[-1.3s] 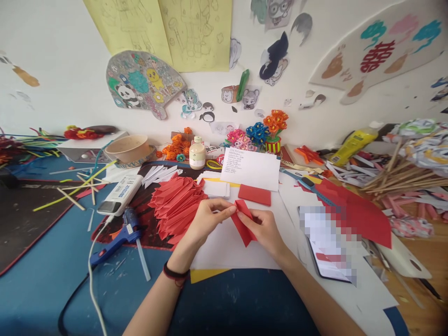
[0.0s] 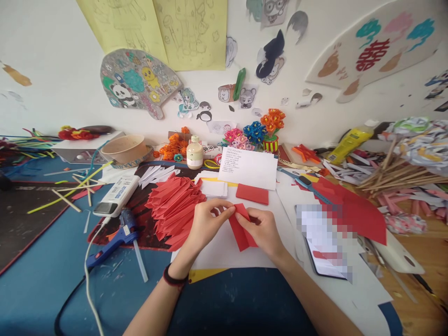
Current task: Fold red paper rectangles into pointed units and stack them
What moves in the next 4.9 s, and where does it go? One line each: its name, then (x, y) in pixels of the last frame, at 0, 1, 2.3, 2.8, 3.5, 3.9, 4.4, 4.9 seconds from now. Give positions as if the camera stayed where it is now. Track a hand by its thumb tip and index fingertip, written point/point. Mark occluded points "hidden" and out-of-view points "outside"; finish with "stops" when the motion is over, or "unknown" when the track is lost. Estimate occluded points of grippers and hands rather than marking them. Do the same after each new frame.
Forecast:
red paper rectangle: (242, 229) (242, 231) (245, 232) (251, 236) (247, 196) stops
left hand: (235, 208)/(235, 208) (236, 211)/(234, 213) (234, 211)/(230, 221) (234, 210)/(231, 217) (230, 202)/(229, 207) (238, 214)/(236, 220) (241, 215)/(238, 209) (227, 207)/(235, 197)
right hand: (238, 214)/(246, 228) (237, 216)/(234, 223) (238, 217)/(241, 226) (239, 221)/(242, 229) (243, 208)/(237, 204) (244, 210)/(247, 219) (248, 207)/(251, 220) (247, 205)/(248, 215)

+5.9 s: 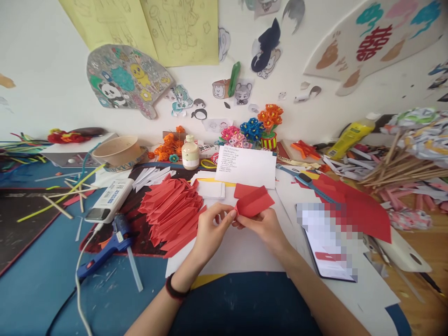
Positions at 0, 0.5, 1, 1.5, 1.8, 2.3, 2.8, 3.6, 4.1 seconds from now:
red paper rectangle: (254, 203) (251, 206) (249, 202) (250, 200) (252, 200) (247, 206) (240, 218) (237, 222) (236, 226)
left hand: (235, 212)/(236, 215) (233, 211)/(232, 220) (235, 212)/(232, 222) (236, 215)/(235, 224) (233, 212)/(236, 223) (231, 211)/(230, 223) (233, 212)/(231, 220) (228, 208)/(229, 213) (232, 212)/(230, 215)
right hand: (237, 216)/(236, 211) (235, 219)/(234, 212) (238, 213)/(235, 215) (240, 214)/(240, 217) (240, 213)/(239, 215) (236, 219)/(237, 221) (238, 213)/(238, 216) (233, 218)/(231, 219) (233, 219)/(229, 220)

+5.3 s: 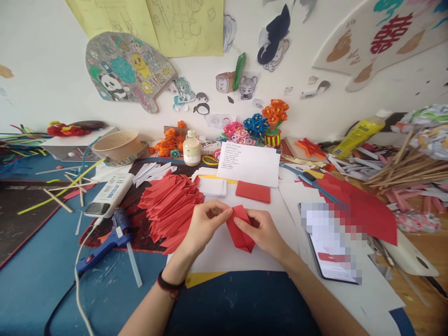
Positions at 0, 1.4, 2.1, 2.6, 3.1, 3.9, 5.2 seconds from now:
red paper rectangle: (240, 231) (246, 226) (241, 196) (241, 201) (239, 196) (248, 201) (245, 203)
left hand: (233, 210)/(232, 214) (234, 210)/(230, 215) (242, 214)/(239, 217) (229, 217)/(243, 222) (237, 211)/(226, 192) (234, 209)/(234, 211) (232, 209)/(230, 221)
right hand: (235, 219)/(239, 228) (242, 212)/(239, 222) (245, 206)/(245, 215) (246, 209)/(250, 219) (241, 214)/(239, 214) (236, 215)/(234, 211) (238, 217)/(238, 220)

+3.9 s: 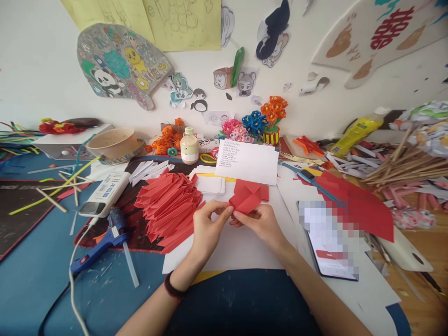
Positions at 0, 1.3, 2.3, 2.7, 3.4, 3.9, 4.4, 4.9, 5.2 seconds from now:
red paper rectangle: (246, 199) (243, 202) (247, 211) (247, 230) stops
left hand: (232, 208)/(232, 210) (230, 207)/(227, 220) (232, 215)/(232, 217) (236, 226)/(235, 227) (236, 221)/(238, 223) (236, 223)/(241, 224) (240, 232)/(243, 227) (237, 231)/(242, 228) (231, 233)/(243, 225)
right hand: (234, 214)/(232, 210) (236, 216)/(236, 218) (258, 200)/(257, 202) (255, 227)/(261, 230) (257, 221)/(254, 218) (261, 224)/(255, 226) (261, 226)/(254, 224) (268, 230)/(253, 223) (276, 235)/(254, 223)

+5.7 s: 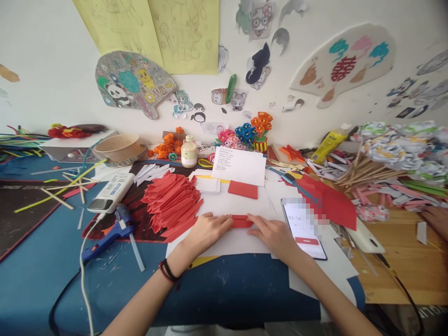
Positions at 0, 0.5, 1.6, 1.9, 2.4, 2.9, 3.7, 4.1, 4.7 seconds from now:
left hand: (228, 224)/(230, 224) (231, 222)/(230, 224) (228, 220)/(230, 222) (228, 220)/(229, 222) (226, 220)/(231, 213) (228, 223)/(244, 220) (221, 224)/(235, 222) (222, 224)/(235, 223) (230, 216)/(230, 215)
right hand: (250, 231)/(247, 218) (252, 223)/(249, 223) (250, 217)/(250, 222) (250, 218)/(249, 221) (252, 218)/(252, 216) (254, 218)/(252, 210) (253, 219)/(253, 205) (255, 220)/(253, 214) (253, 218)/(249, 216)

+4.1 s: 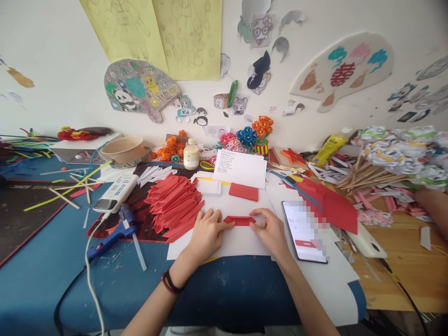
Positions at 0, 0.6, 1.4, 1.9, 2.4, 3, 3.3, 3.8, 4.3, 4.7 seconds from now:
left hand: (222, 225)/(235, 225) (231, 218)/(230, 217) (234, 218)/(233, 219) (232, 223)/(230, 227) (232, 226)/(230, 228) (234, 220)/(232, 224) (235, 227)/(234, 231) (239, 223)/(238, 227) (229, 227)/(230, 229) (233, 222)/(234, 221)
right hand: (255, 221)/(253, 216) (253, 220)/(249, 218) (250, 222)/(246, 219) (256, 223)/(247, 225) (257, 222)/(252, 225) (258, 219)/(258, 227) (261, 223)/(255, 228) (252, 220)/(249, 228) (258, 229)/(246, 224) (251, 218)/(246, 222)

